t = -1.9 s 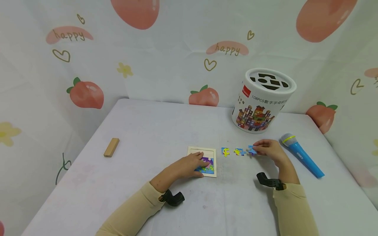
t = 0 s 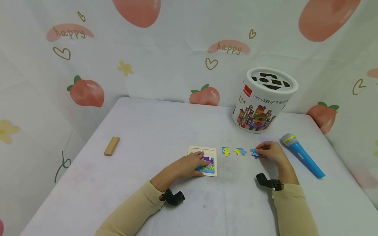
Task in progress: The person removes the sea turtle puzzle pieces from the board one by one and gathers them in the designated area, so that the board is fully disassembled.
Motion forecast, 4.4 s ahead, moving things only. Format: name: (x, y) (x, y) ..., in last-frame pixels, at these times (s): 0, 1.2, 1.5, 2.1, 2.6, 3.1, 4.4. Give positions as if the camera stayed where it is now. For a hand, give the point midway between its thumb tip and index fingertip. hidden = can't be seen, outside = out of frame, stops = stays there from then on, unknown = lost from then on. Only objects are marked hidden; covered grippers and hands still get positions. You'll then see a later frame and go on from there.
right hand: (256, 150) (256, 151) (256, 151) (256, 149) (252, 146) (245, 147) (223, 151)

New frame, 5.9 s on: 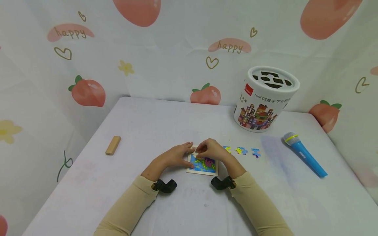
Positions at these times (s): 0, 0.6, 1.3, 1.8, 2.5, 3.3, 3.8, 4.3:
blue and yellow edge puzzle piece: (195, 159) (195, 159) (195, 159) (195, 158) (195, 158) (203, 160) (210, 161) (218, 162)
right hand: (194, 155) (195, 159) (195, 157) (195, 157) (194, 156) (203, 158) (210, 160) (218, 160)

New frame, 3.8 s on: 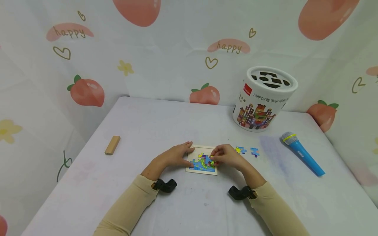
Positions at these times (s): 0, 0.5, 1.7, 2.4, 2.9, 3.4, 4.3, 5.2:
blue and yellow edge puzzle piece: (209, 161) (217, 161) (226, 163) stops
right hand: (209, 159) (218, 159) (226, 161) (228, 162) (228, 165) (229, 166) (217, 158) (199, 157)

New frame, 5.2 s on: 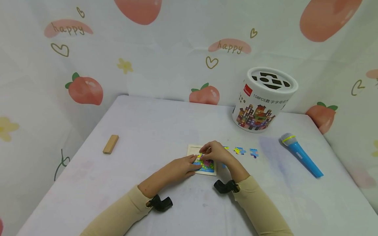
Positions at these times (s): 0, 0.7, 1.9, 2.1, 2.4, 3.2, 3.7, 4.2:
yellow, green and purple center puzzle piece: (201, 159) (201, 159) (202, 158) (203, 157) (206, 158) (222, 159) (228, 160) (234, 162)
right hand: (198, 157) (200, 156) (201, 153) (202, 152) (205, 152) (220, 154) (228, 156) (234, 157)

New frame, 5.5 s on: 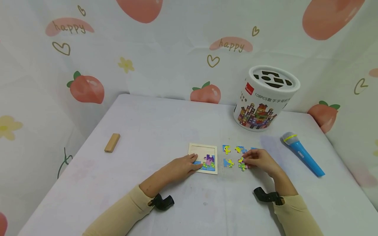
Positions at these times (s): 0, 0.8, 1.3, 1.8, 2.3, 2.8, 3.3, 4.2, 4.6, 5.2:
right hand: (242, 160) (242, 161) (242, 161) (242, 161) (241, 162) (241, 166) (241, 166) (227, 157) (216, 157) (208, 157)

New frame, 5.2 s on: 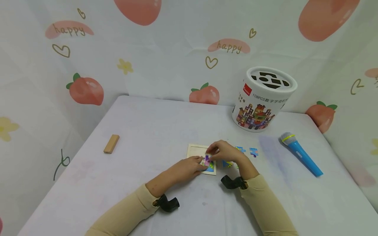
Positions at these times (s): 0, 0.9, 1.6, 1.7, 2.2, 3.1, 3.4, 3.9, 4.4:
purple and pink edge puzzle piece: (208, 159) (207, 159) (208, 159) (208, 159) (209, 158) (221, 159) (226, 158) (236, 159) (246, 159)
right hand: (206, 157) (206, 158) (207, 157) (207, 158) (208, 157) (220, 157) (226, 156) (236, 157) (246, 157)

